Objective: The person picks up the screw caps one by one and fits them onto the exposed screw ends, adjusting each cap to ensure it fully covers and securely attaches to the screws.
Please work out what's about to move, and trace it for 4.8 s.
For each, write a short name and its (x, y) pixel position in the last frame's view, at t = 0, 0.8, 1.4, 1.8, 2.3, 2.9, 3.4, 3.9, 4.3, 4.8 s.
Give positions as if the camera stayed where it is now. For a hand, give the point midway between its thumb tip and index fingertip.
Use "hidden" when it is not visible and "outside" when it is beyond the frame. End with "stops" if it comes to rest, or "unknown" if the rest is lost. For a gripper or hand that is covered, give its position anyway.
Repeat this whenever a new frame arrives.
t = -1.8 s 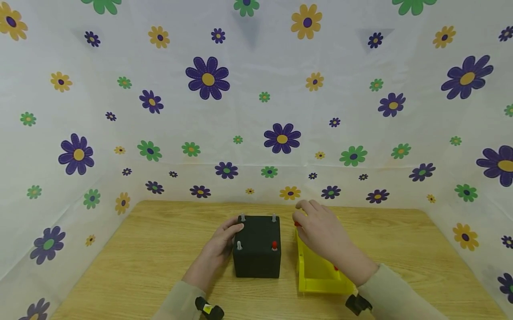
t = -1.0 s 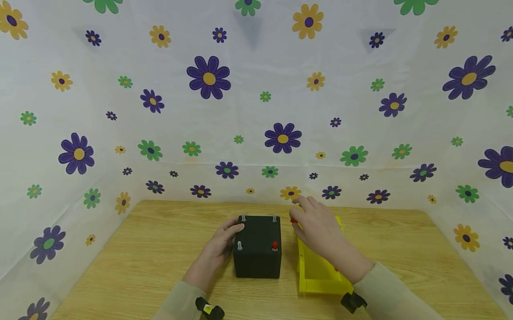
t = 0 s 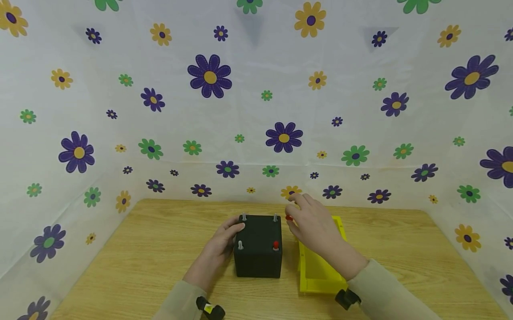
red screw cap: (289, 218) (285, 216) (279, 215) (277, 214) (275, 213) (273, 212) (278, 214) stops
right hand: (278, 214) (274, 213) (269, 212) (267, 211) (265, 209) (264, 210) (268, 210) stops

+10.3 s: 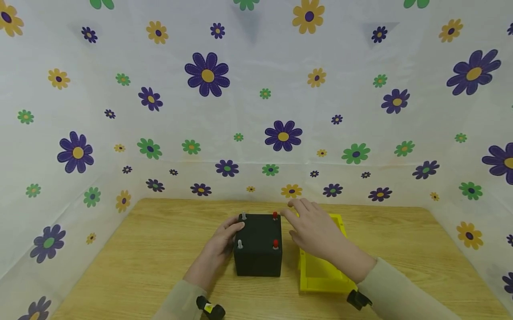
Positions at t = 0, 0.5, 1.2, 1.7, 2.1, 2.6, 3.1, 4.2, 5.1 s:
right hand: (277, 218) (281, 221) (287, 223) (291, 225) (294, 227) (297, 229) (298, 232) (302, 236) (307, 240)

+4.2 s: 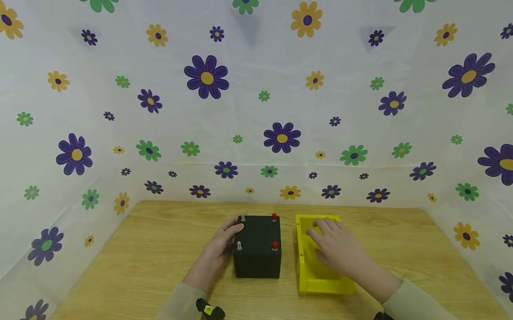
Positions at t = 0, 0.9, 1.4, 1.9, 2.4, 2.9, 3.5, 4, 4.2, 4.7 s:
right hand: (301, 237) (306, 241) (309, 242) (309, 236) (311, 241) (313, 245) stops

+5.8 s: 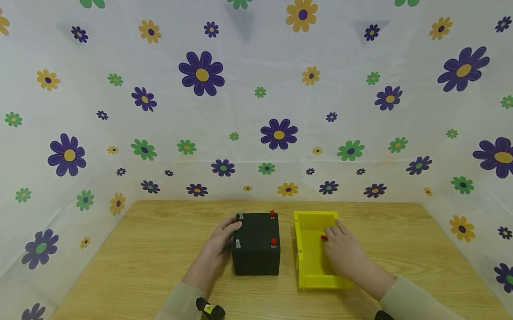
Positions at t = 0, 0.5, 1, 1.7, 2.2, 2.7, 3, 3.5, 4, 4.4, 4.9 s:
right hand: (318, 241) (314, 240) (311, 240) (307, 238) (305, 235) (305, 232) (304, 232) (302, 230) (300, 230) (297, 230) (292, 230)

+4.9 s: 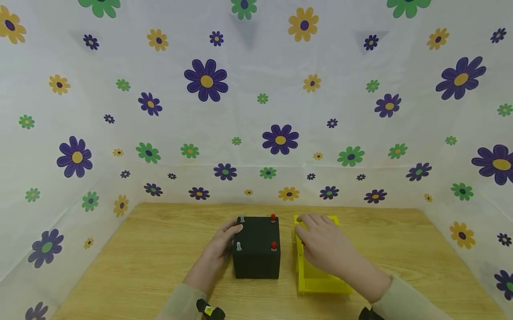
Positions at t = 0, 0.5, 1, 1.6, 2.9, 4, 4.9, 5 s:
red screw cap: hidden hidden (294, 242) (289, 241) (276, 239) (268, 239) (257, 238) (255, 238)
right hand: (292, 233) (289, 235) (283, 233) (278, 233) (268, 233) (258, 233) (247, 234) (246, 234)

